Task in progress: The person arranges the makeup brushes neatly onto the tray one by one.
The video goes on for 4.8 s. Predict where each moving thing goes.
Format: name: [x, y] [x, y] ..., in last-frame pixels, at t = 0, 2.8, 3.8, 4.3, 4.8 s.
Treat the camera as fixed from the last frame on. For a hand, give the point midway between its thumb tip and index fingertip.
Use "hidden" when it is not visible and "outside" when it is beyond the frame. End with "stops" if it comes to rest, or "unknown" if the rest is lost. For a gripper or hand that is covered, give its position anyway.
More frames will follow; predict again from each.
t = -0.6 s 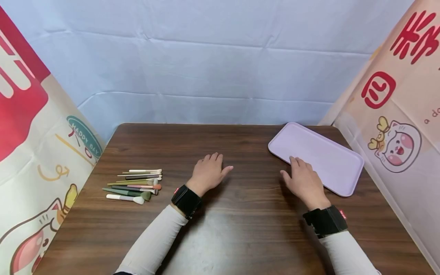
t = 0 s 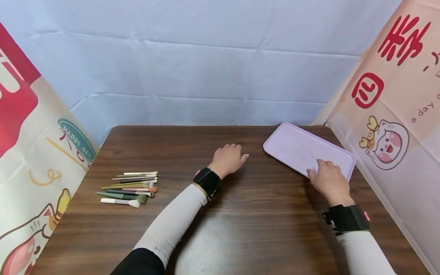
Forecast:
lavender plastic tray: [309, 154] [295, 159] [263, 166] [248, 171] [236, 174]
left hand: [248, 152] [256, 156] [222, 179] [208, 189] [197, 194]

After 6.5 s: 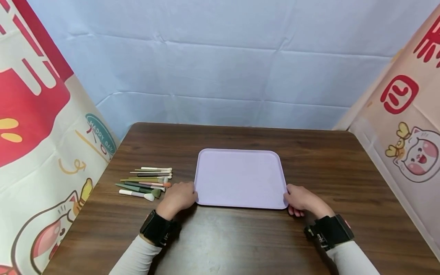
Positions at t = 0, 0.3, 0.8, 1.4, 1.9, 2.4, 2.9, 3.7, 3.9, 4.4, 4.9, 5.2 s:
short white makeup brush: [137, 194] [137, 194] [137, 194] [137, 194] [150, 193] [150, 194] [156, 195] [173, 187] [177, 184] [189, 176] [199, 178] [208, 176]
left hand: [198, 195] [195, 192] [169, 194] [151, 200] [146, 196] [148, 199] [153, 200] [170, 191] [175, 188] [188, 180] [200, 175] [209, 173]

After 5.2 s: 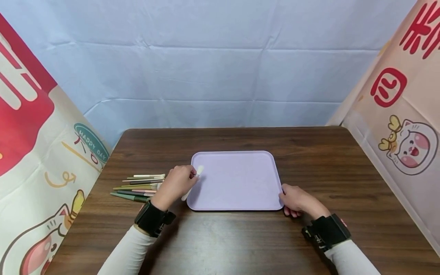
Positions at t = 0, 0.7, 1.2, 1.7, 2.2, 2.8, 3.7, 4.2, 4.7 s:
short white makeup brush: [192, 183] [215, 180] [232, 178] [247, 175] [259, 175] [264, 174] [269, 175] stops
left hand: [203, 177] [223, 174] [240, 173] [254, 171] [266, 172] [269, 170] [271, 170] [272, 169] [266, 164]

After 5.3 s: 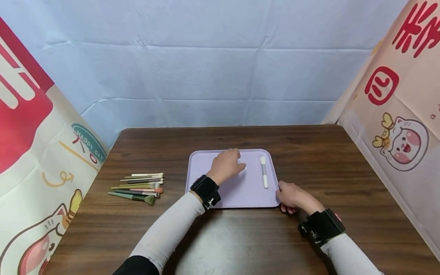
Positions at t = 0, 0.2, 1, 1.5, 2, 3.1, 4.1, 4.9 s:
dark green makeup brush: [133, 197] [133, 197] [133, 197] [133, 197] [133, 197] [133, 197] [135, 196] [143, 193]
left hand: [247, 162] [240, 162] [214, 167] [194, 172] [165, 177] [135, 199] [135, 200] [145, 197]

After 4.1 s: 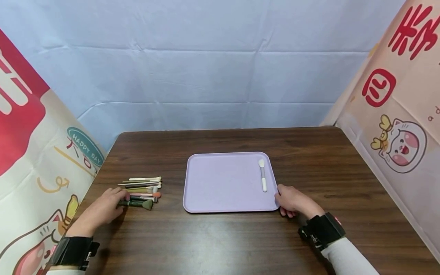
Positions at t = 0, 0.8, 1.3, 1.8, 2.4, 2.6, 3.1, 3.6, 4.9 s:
dark green makeup brush: [129, 202] [137, 200] [149, 193] [163, 185] [184, 184] [189, 183] [200, 181] [212, 181] [237, 179]
left hand: [132, 204] [142, 202] [153, 197] [168, 190] [188, 186] [192, 185] [204, 183] [217, 181] [242, 179]

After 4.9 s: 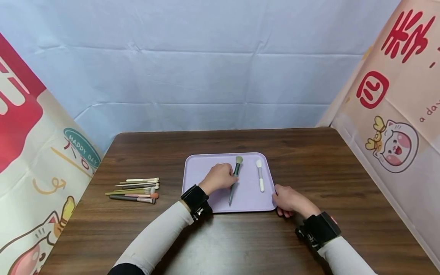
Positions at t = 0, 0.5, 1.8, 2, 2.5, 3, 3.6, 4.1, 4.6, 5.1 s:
dark green makeup brush: [235, 180] [244, 180] [252, 179] stops
left hand: [240, 179] [247, 181] [255, 183] [255, 183] [255, 183] [248, 178] [239, 179] [229, 180] [216, 181] [203, 184]

